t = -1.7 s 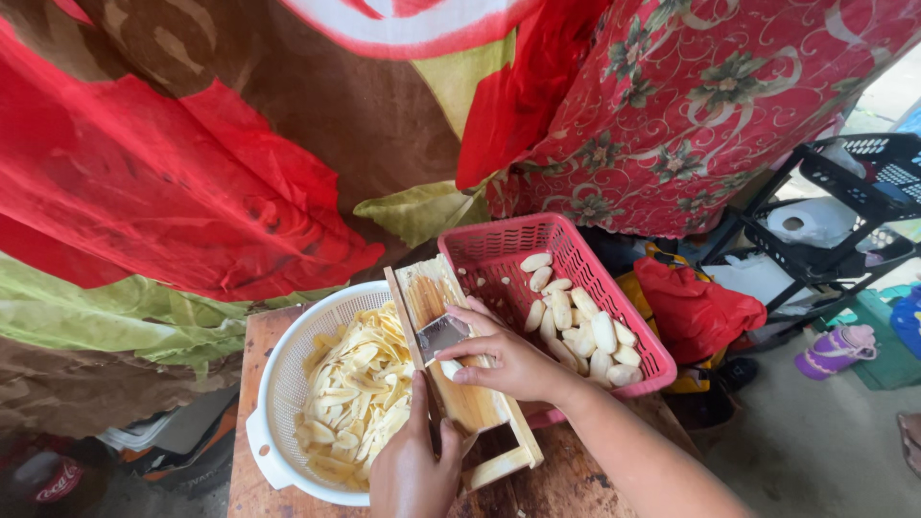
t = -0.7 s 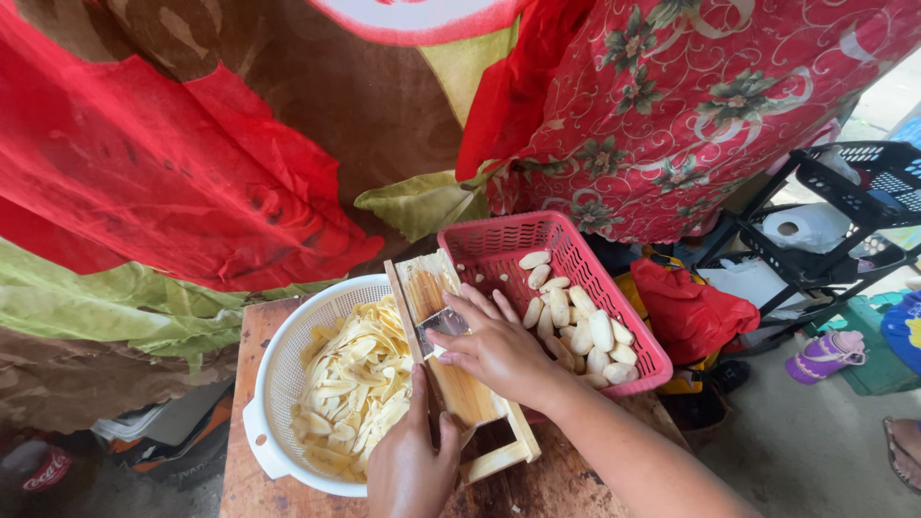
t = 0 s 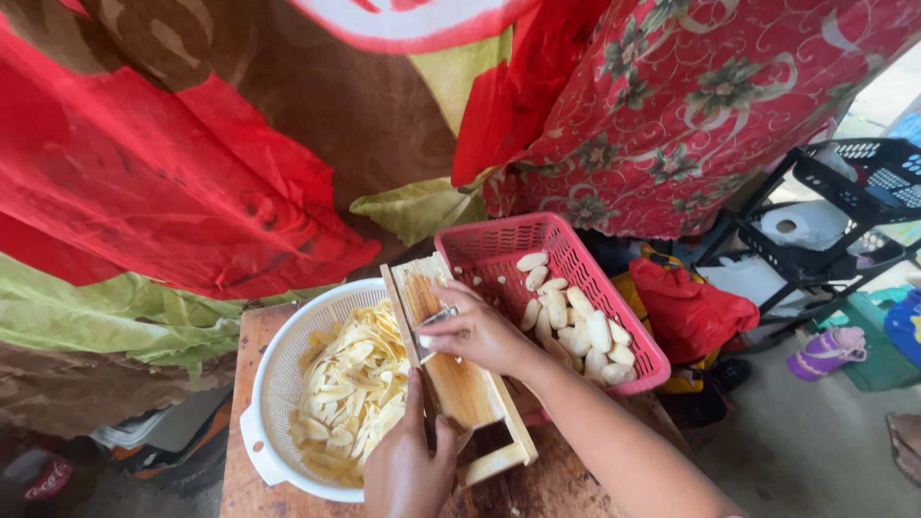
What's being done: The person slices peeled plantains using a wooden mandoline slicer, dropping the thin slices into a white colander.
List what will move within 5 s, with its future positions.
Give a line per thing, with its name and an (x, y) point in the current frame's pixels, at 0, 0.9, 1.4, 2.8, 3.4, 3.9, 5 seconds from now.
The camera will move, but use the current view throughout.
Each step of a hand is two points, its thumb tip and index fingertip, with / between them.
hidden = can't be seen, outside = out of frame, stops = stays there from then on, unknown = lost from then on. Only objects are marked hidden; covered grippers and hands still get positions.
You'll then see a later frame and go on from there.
wooden mandoline slicer: (452, 361) (450, 361) (451, 363) (351, 344) (429, 363) (429, 354) (429, 353)
peeled plantain piece: (427, 340) (435, 358) (423, 334) hidden hidden hidden hidden
peeled plantain: hidden hidden hidden (555, 369) (545, 349) (433, 351) (446, 391)
left hand: (444, 418)/(406, 363) (443, 422)/(405, 365) (444, 422)/(406, 364) (310, 398)/(308, 357) (423, 417)/(382, 373) (435, 414)/(394, 365) (434, 416)/(395, 366)
right hand: (434, 349)/(422, 333) (440, 368)/(435, 353) (428, 340)/(428, 329) (415, 434)/(390, 403) (544, 372)/(536, 355) (433, 370)/(429, 339) (455, 416)/(443, 379)

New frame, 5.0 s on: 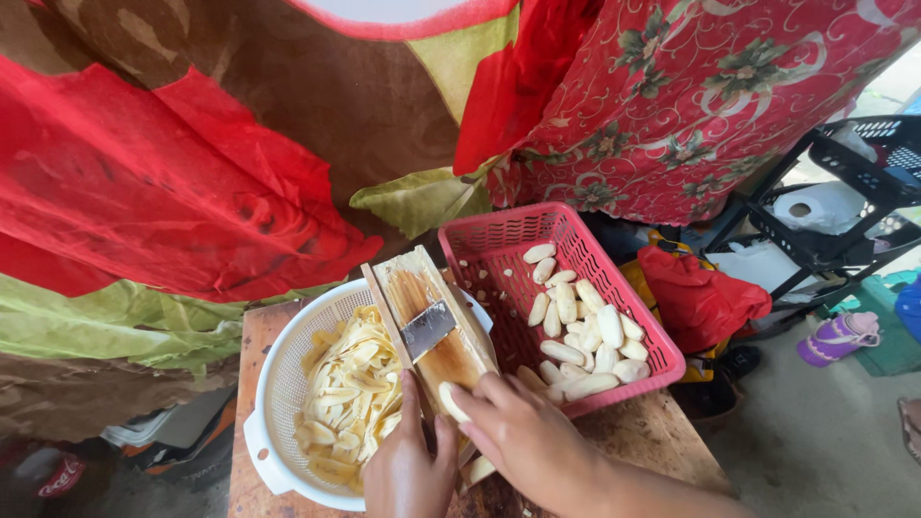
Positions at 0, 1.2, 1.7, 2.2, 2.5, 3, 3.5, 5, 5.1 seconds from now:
peeled plantain: (455, 401) (450, 394) (425, 339) (405, 285) (455, 400) (434, 353) (414, 296) (453, 385) (459, 397)
right hand: (464, 423)/(451, 384) (465, 417)/(445, 378) (433, 358)/(424, 335) (399, 279)/(410, 291) (476, 429)/(452, 390) (451, 372)/(443, 348) (414, 289)/(428, 302) (476, 412)/(452, 376) (475, 425)/(454, 390)

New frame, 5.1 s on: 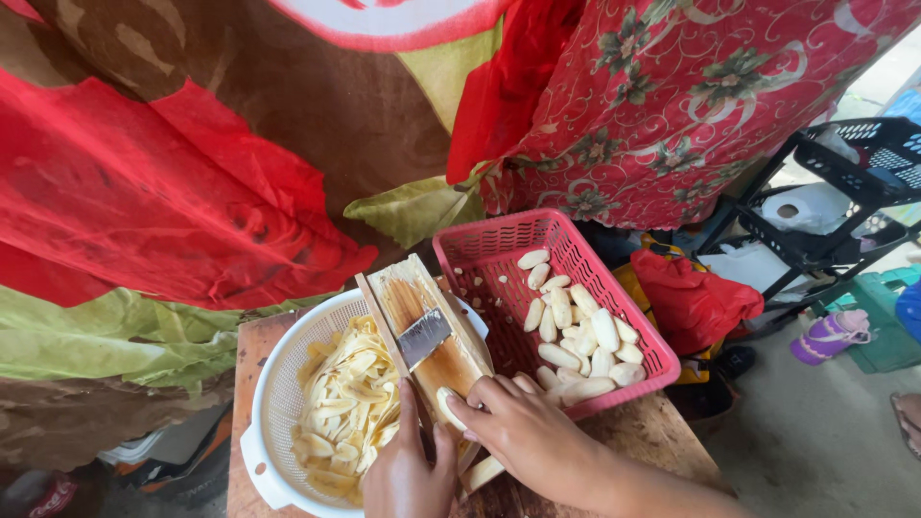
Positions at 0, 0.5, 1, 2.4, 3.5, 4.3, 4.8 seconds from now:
wooden mandoline slicer: (433, 363) (437, 371) (379, 348) (461, 362) stops
peeled plantain: (452, 407) (404, 304) (385, 263) (457, 378) (438, 328) (456, 365) (449, 327)
left hand: (442, 428)/(397, 374) (437, 430)/(392, 378) (329, 383)/(334, 345) (445, 419)/(415, 372) (441, 422)/(417, 373) (445, 418)/(418, 369) (452, 419)/(457, 377)
right hand: (469, 435)/(447, 399) (409, 305)/(420, 309) (453, 338)/(441, 328) (464, 406)/(451, 376) (442, 347)/(431, 321) (457, 375)/(445, 349) (465, 340)/(447, 321)

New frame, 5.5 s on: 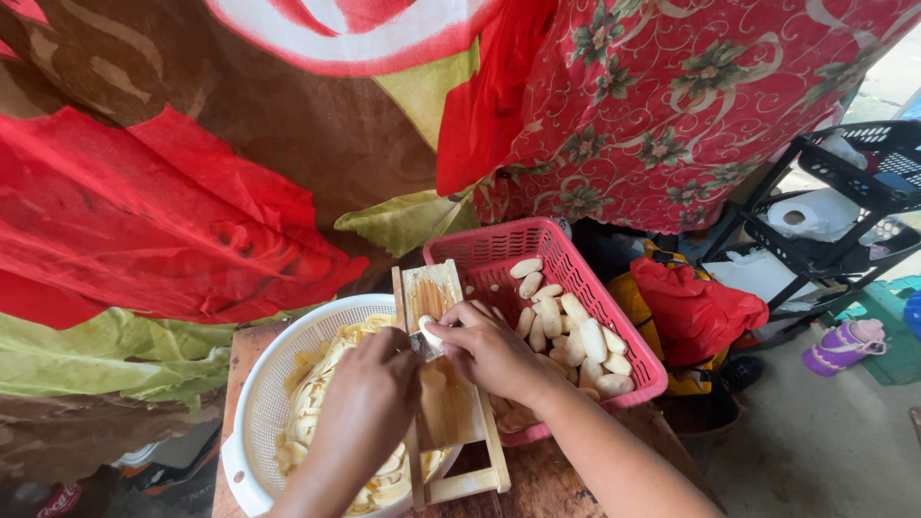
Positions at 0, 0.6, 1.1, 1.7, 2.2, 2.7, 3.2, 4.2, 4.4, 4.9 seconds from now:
peeled plantain: (430, 331) (429, 386) (428, 358) (432, 333) (434, 360) (435, 368) (432, 370) (427, 348) (422, 335) (426, 378)
left hand: (417, 377)/(419, 361) (425, 429)/(398, 390) (422, 442)/(399, 390) stops
right hand: (449, 349)/(423, 326) (438, 409)/(423, 385) (440, 373)/(421, 351) (437, 345)/(425, 322) (438, 376)/(425, 355) (438, 385)/(425, 365) (437, 391)/(423, 368) (429, 369)/(419, 344) (428, 348)/(422, 332) (432, 395)/(428, 373)

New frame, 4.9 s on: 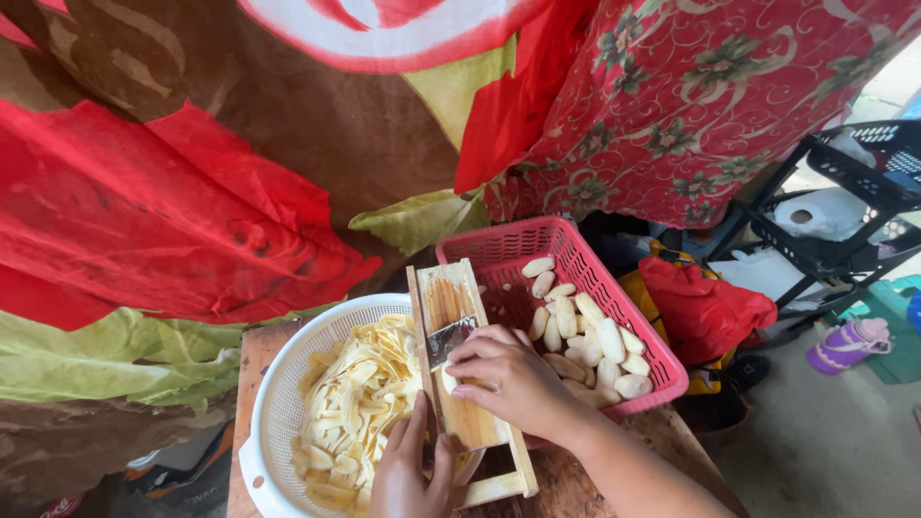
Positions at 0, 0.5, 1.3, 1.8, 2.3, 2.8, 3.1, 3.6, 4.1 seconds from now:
peeled plantain: (450, 378) (442, 349) (471, 370) (460, 342) (454, 385) (447, 354) (460, 369) (462, 352) hidden
right hand: (457, 396)/(452, 374) (451, 361)/(444, 343) (473, 381)/(473, 361) (462, 347)/(462, 333) (461, 400)/(452, 375) (451, 362)/(451, 349) (463, 377)/(464, 365) (463, 361)/(467, 354) (451, 274)/(456, 266)

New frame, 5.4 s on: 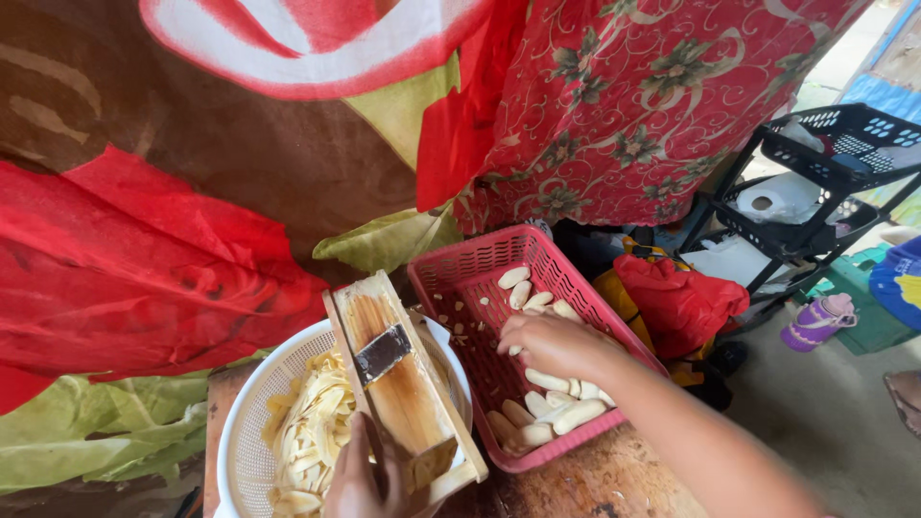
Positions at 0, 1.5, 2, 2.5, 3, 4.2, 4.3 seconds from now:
peeled plantain: (515, 347) (394, 387) (386, 393) (348, 321) (356, 351) (364, 341) (353, 313)
left hand: (387, 446)/(355, 412) (417, 461)/(371, 411) stops
right hand: (525, 357)/(504, 354) (424, 408)/(422, 388) (419, 411)/(404, 379) (365, 337)/(351, 307) (372, 368)/(359, 347) (380, 356)/(366, 337) (357, 316)/(371, 318)

